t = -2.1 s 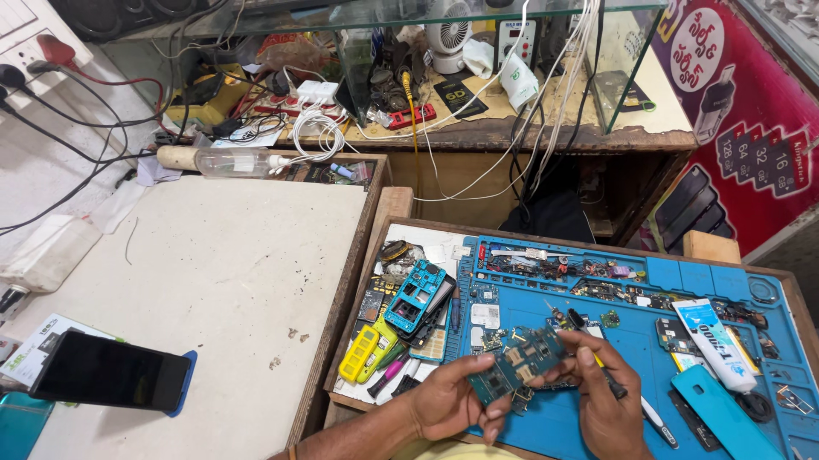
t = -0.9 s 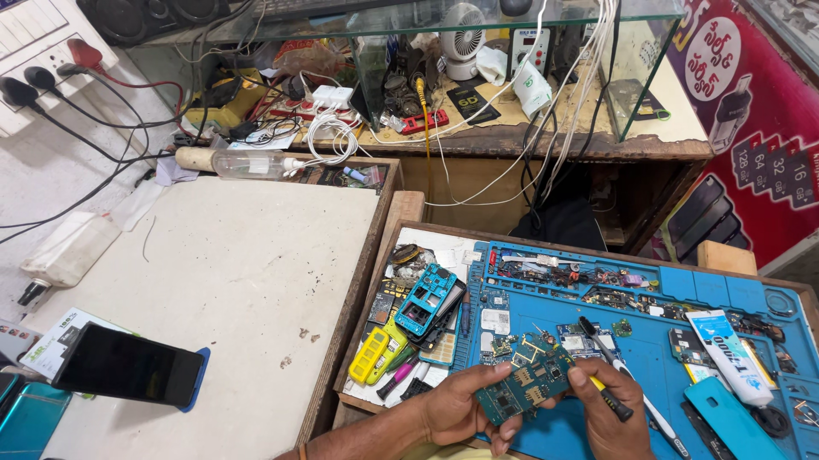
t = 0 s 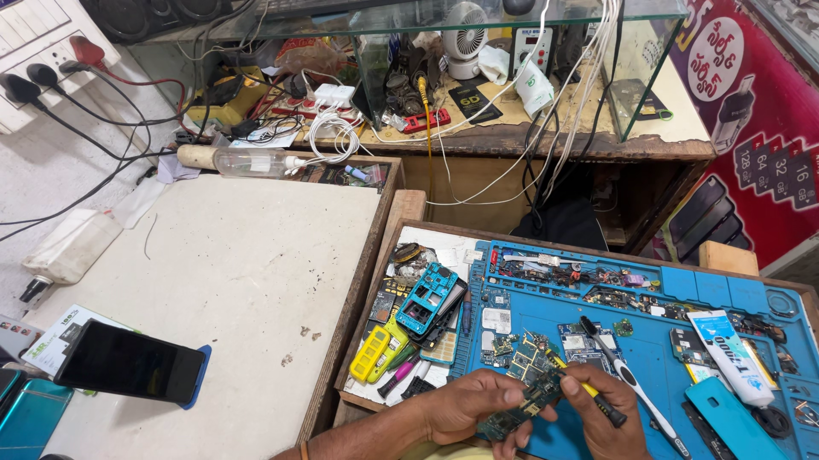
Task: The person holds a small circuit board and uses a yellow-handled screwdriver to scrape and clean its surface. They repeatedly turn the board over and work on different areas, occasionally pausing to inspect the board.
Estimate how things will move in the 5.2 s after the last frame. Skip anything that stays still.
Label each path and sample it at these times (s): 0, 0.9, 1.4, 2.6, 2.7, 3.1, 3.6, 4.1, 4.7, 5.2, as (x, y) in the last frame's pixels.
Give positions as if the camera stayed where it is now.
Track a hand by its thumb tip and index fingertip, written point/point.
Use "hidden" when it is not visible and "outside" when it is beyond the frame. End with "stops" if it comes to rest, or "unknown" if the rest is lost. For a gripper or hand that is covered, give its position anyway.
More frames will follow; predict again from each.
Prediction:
small dark green circuit board: (522, 404) (542, 406) (542, 400) (532, 376) (531, 377) (518, 373) (519, 377) (531, 368) stops
yellow-handled screwdriver with black end: (589, 390) (587, 392) (592, 386) (586, 381) (583, 382) (569, 388) (564, 396) (575, 386) (573, 393) (573, 393)
left hand: (516, 389)/(538, 417) (526, 431)/(547, 413) (522, 436)/(548, 409) (529, 403)/(532, 362) (526, 400)/(529, 365) (521, 390)/(527, 370) (524, 392)/(531, 381) (520, 381)/(512, 387) (518, 379)/(505, 391) (520, 380)/(505, 391)
right hand: (567, 381)/(560, 376) (559, 390)/(552, 381) (573, 376)/(557, 373) (560, 377)/(557, 371) (559, 377)/(554, 371) (539, 401)/(539, 383) (536, 397)/(537, 398) (550, 380)/(544, 387) (543, 385)/(541, 393) (543, 384)/(542, 395)

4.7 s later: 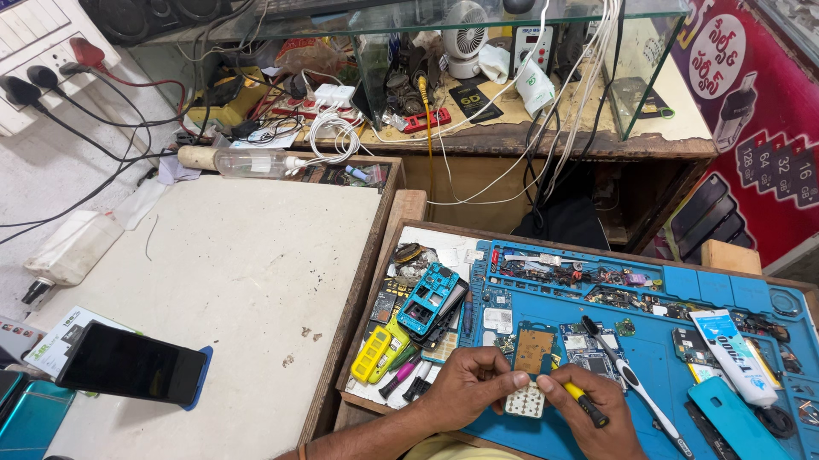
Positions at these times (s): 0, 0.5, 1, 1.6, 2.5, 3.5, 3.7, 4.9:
small dark green circuit board: (530, 371) (530, 371) (528, 373) (528, 371) (527, 365) (515, 345) (528, 366) (506, 339)
yellow-handled screwdriver with black end: (575, 392) (575, 393) (572, 391) (571, 390) (571, 389) (598, 382) (610, 375) (588, 405)
left hand: (519, 379)/(506, 391) (521, 380)/(506, 391) (523, 393)/(499, 395) (523, 390)/(500, 393) (515, 365)/(511, 363) (484, 335)/(523, 361) (496, 351)/(514, 393) (499, 354)/(501, 361)
right hand: (544, 384)/(542, 393) (544, 384)/(543, 395) (543, 385)/(544, 391) (543, 387)/(541, 392) (546, 386)/(539, 390) (578, 377)/(566, 361) (586, 374)/(580, 349) (567, 396)/(558, 370)

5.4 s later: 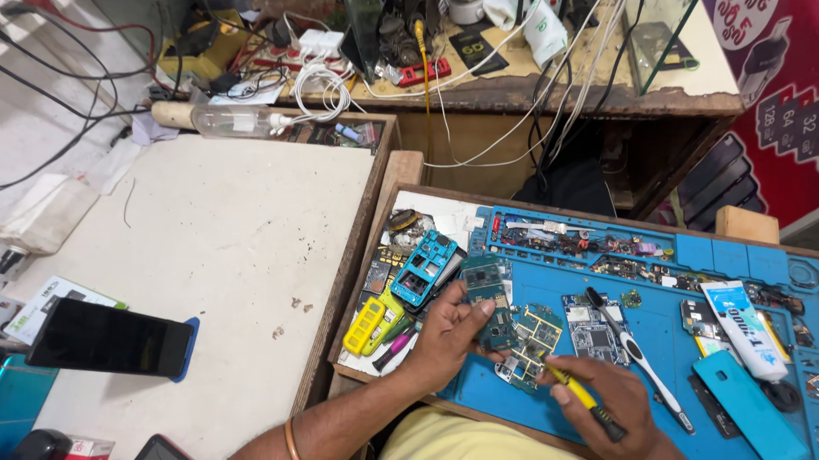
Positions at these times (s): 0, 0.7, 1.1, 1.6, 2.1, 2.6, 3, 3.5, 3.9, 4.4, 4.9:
small dark green circuit board: (489, 303) (515, 321) (508, 311) (514, 319) (508, 320) (504, 316) (511, 315) (494, 303) (499, 310) (494, 308) (495, 300)
yellow-handled screwdriver with black end: (576, 390) (588, 384) (588, 378) (575, 367) (584, 364) (596, 380) (587, 371) (580, 385) (596, 364) (580, 377) (586, 380)
left hand: (487, 307)/(495, 293) (505, 321)/(513, 291) (502, 313)/(507, 294) (507, 321)/(510, 304) (502, 322)/(509, 302) (499, 319)/(506, 300) (504, 316)/(510, 299) (493, 303)/(495, 289) (491, 310)/(493, 297) (492, 309)/(490, 293) (490, 303)/(482, 277)
right hand: (560, 390)/(551, 359) (571, 380)/(563, 356) (569, 368)/(562, 352) (556, 356)/(554, 339) (560, 354)/(557, 334) (573, 369)/(577, 344) (566, 358)/(569, 336) (557, 363)/(552, 351) (579, 354)/(574, 335) (561, 364)/(557, 349) (562, 370)/(557, 350)

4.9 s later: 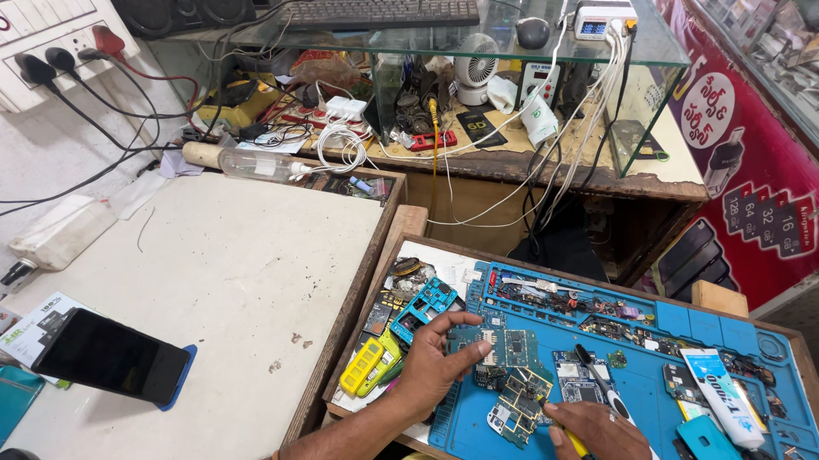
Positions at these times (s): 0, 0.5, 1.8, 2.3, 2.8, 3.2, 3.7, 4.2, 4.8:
small dark green circuit board: (493, 348) (504, 369) (502, 362) (492, 364) (488, 365) (486, 361) (486, 364) (483, 358) (501, 389)
left hand: (488, 349)/(481, 325) (499, 369)/(497, 351) (498, 369)/(497, 345) (496, 361)/(491, 339) (495, 358)/(494, 345) (491, 353)/(490, 339) (492, 355)/(494, 345) (488, 352)/(495, 340) (501, 383)/(512, 366)

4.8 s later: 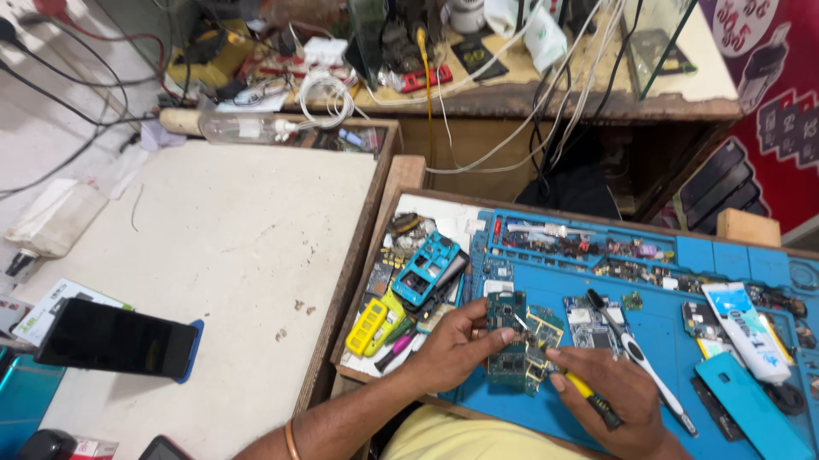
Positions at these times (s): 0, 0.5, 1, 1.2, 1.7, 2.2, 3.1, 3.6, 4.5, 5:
small dark green circuit board: (507, 341) (503, 341) (499, 337) (503, 331) (501, 329) (508, 340) (502, 334) (505, 330) (503, 331) (499, 318)
left hand: (507, 336)/(518, 317) (508, 334)/(520, 318) (505, 324)/(519, 315) (508, 323)/(522, 321) (508, 326)/(521, 315) (518, 349)/(529, 334) (513, 340)/(522, 325) (515, 338)/(524, 327) (514, 337)/(521, 326) (505, 322)/(517, 305)

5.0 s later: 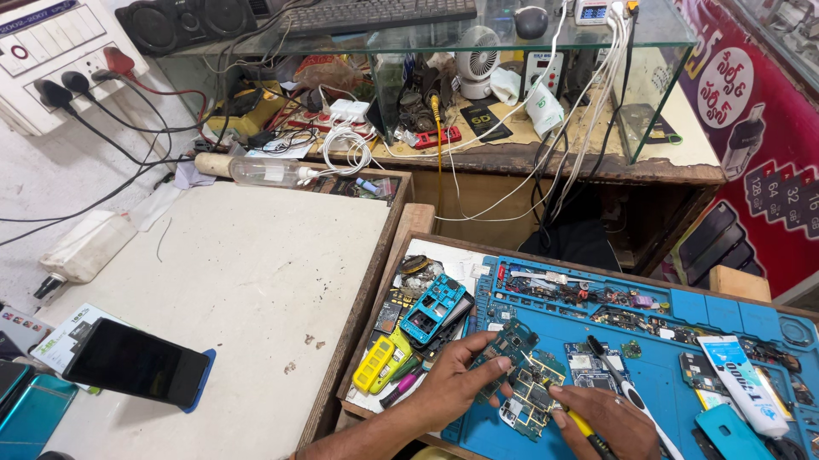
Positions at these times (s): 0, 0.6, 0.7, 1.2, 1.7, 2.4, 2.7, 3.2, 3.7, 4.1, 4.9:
left hand: (507, 361)/(519, 346) (505, 371)/(503, 343) (509, 368)/(500, 349) (506, 363)/(503, 349) (505, 361)/(506, 352) (505, 366)/(504, 357) (504, 363)/(505, 352) (510, 370)/(509, 363) (511, 374)/(515, 343) (504, 358)/(509, 341) (500, 352)/(497, 329)

